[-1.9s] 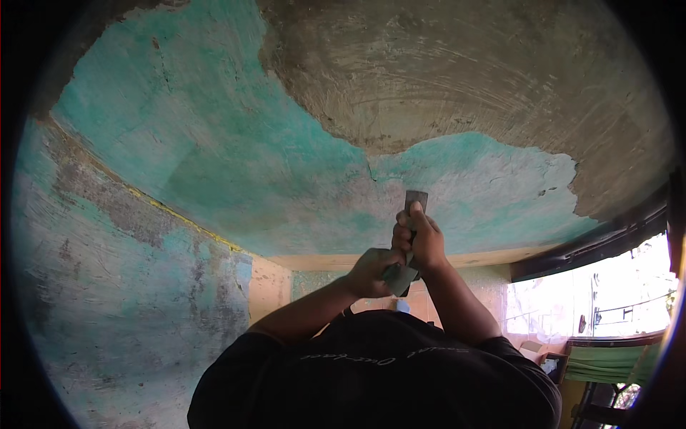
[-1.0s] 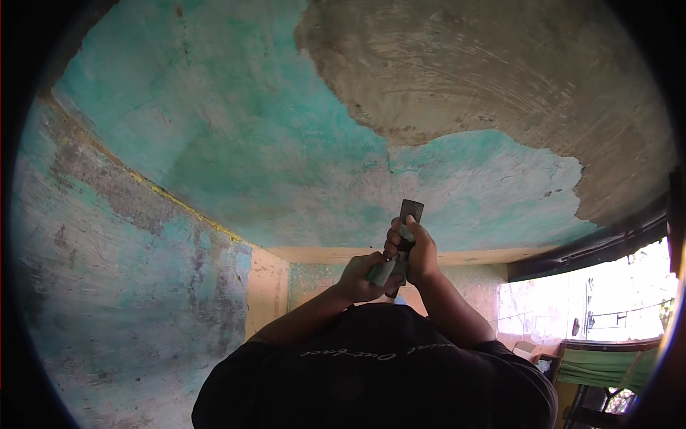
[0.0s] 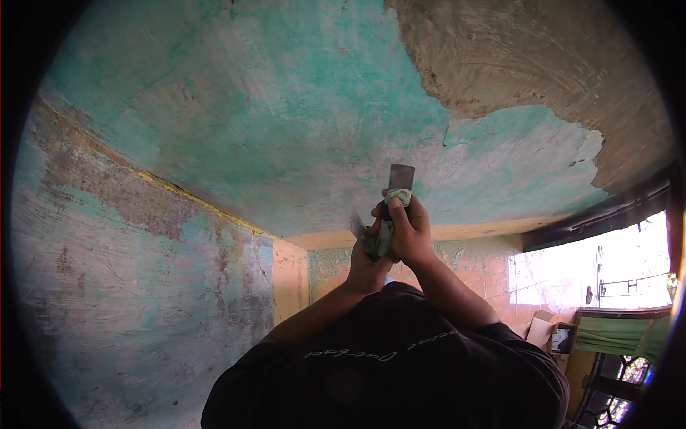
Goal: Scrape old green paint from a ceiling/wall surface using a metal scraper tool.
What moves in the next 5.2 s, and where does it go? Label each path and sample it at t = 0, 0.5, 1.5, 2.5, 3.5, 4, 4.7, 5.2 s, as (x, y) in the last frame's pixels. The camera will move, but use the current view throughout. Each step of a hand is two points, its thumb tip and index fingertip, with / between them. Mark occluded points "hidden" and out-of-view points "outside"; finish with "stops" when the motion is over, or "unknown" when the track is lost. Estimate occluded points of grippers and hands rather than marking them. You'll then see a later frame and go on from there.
metal putty knife: (364, 237) (369, 226) (372, 219) (373, 222) (377, 228) (374, 225) (372, 227) (367, 225)
left hand: (398, 252)/(393, 236) (390, 231)/(392, 235) (397, 225)/(401, 244) (396, 229)/(400, 247) (399, 231)/(400, 248) (398, 231)/(400, 247) (394, 227)/(396, 246) (391, 229)/(393, 244)
right hand: (395, 199)/(385, 195) (398, 194)/(381, 208) (399, 185)/(385, 202) (397, 189)/(385, 206) (400, 190)/(387, 206) (401, 190)/(387, 207) (397, 188)/(384, 203) (393, 189)/(380, 206)

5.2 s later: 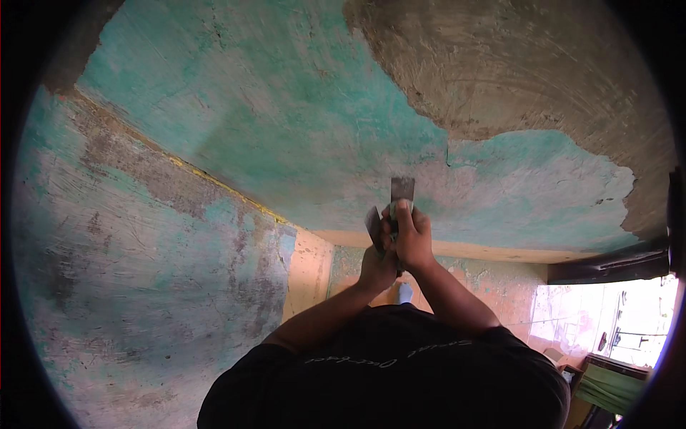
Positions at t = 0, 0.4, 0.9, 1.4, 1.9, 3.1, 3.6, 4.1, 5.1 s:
metal scraper with wrapped handle: (401, 208) (400, 209) (399, 210) (399, 201) (402, 205) (403, 202) (408, 213) (411, 195) (418, 203)
metal putty knife: (375, 232) (373, 233) (370, 234) (369, 227) (372, 231) (373, 229) (381, 237) (386, 220) (394, 228)
left hand: (397, 239)/(399, 254) (394, 240)/(395, 250) (395, 244)/(394, 254) (393, 236)/(393, 246) (396, 235)/(393, 244) (397, 237)/(395, 247) (405, 245)/(406, 257) (409, 234)/(411, 251) (416, 237)/(415, 255)
right hand: (402, 201)/(388, 215) (400, 200)/(385, 215) (401, 201)/(386, 214) (401, 194)/(384, 208) (405, 194)/(388, 207) (405, 194)/(387, 208) (410, 203)/(395, 218) (415, 188)/(398, 204) (421, 194)/(404, 210)

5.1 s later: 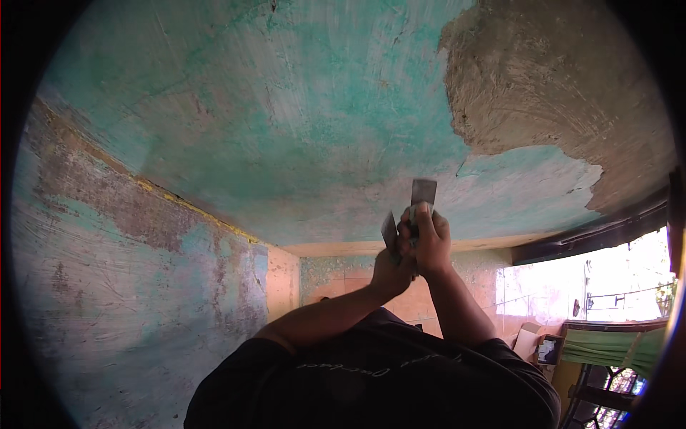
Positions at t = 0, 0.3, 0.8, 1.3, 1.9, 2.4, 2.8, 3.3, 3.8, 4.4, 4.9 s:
metal scraper with wrapped handle: (420, 211) (425, 213) (428, 202) (429, 218) (429, 215) (432, 214) (427, 213) (430, 210) (467, 220) (482, 200) (480, 213)
metal putty knife: (390, 237) (395, 240) (397, 229) (398, 242) (399, 239) (401, 238) (398, 238) (395, 234) (431, 243) (443, 227) (443, 242)
left hand: (415, 244)/(413, 261) (419, 245)/(416, 259) (422, 242)/(418, 259) (421, 248)/(417, 261) (423, 244)/(418, 263) (423, 248)/(419, 264) (421, 244)/(416, 261) (421, 245)/(417, 260) (449, 256)/(443, 262) (465, 240)/(457, 247) (465, 248)/(457, 255)
right hand: (423, 203)/(406, 220) (429, 208)/(411, 222) (431, 197)/(414, 212) (432, 207)/(414, 222) (433, 203)/(416, 219) (434, 207)/(416, 221) (433, 200)/(414, 217) (435, 203)/(415, 217) (474, 215)/(454, 219) (485, 193)/(469, 204) (483, 203)/(469, 215)

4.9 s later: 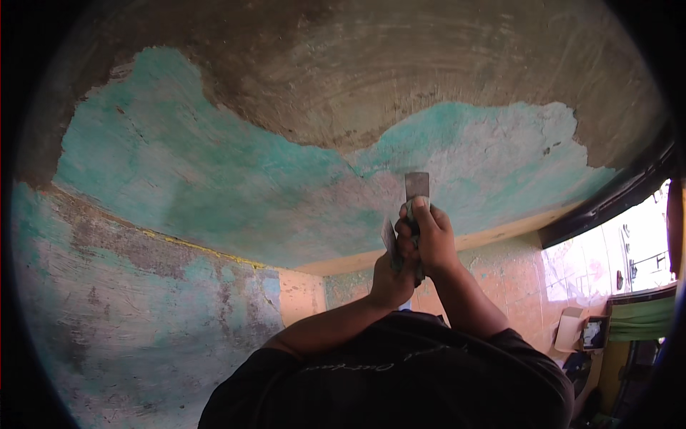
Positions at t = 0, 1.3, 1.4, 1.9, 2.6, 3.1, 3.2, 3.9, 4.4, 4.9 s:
metal scraper with wrapped handle: (417, 206) (405, 209) (404, 202) (401, 204) (395, 206) (395, 207) (395, 207) (397, 212) (396, 202) (401, 209)
left hand: (415, 246)/(414, 254) (413, 248)/(419, 257) (415, 250)/(419, 253) (413, 252)/(405, 234) (405, 251)/(405, 247) (401, 250)/(400, 242) (403, 250)/(400, 242) (406, 258)/(399, 242) (400, 247)/(399, 240) (402, 244)/(406, 253)
right hand: (418, 195)/(404, 211) (406, 198)/(394, 218) (405, 195)/(393, 215) (400, 197)/(388, 217) (395, 201)/(383, 219) unknown

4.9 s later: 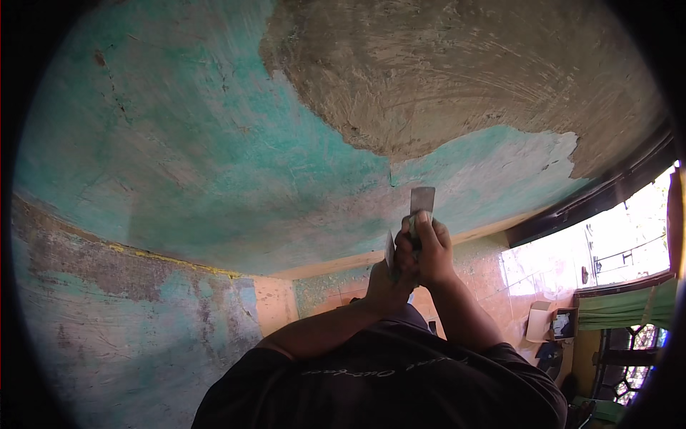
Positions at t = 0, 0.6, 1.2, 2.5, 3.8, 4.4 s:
metal scraper with wrapped handle: (420, 220) (453, 229) (462, 217) (442, 218) (437, 205) (440, 212)
metal putty knife: (391, 255) (400, 244) (403, 262) (410, 269) (402, 248) (406, 246)
left hand: (416, 255)/(415, 262) (432, 265)/(424, 249) (441, 263)/(426, 255) (431, 255)/(428, 256) (429, 243)/(424, 245) (432, 244)/(424, 245)
right hand: (424, 208)/(407, 224) (460, 229)/(435, 226) (466, 217)/(441, 217) (448, 183)/(430, 221) (443, 178)/(425, 212) (446, 185)/(428, 218)

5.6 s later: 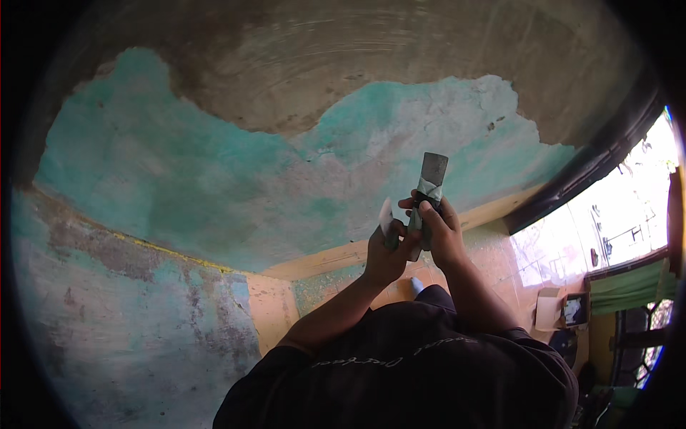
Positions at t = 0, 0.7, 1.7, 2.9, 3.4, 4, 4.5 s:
metal scraper with wrapped handle: (427, 197) (471, 171) (463, 156) (466, 141) (466, 150) stops
metal putty knife: (388, 224) (441, 205) (441, 197) (439, 188) (444, 197) (440, 192) (438, 194)
left hand: (416, 233)/(406, 238) (469, 212)/(456, 214) (462, 198)/(450, 200) (464, 189)/(451, 189) (469, 194)/(456, 195) (464, 192)/(451, 194) (462, 191)/(449, 193)
right hand: (426, 202)/(418, 194) (475, 165)/(457, 160) (468, 141)/(450, 149) (469, 127)/(453, 138) (469, 134)/(454, 145) (465, 131)/(449, 142) (465, 131)/(449, 141)

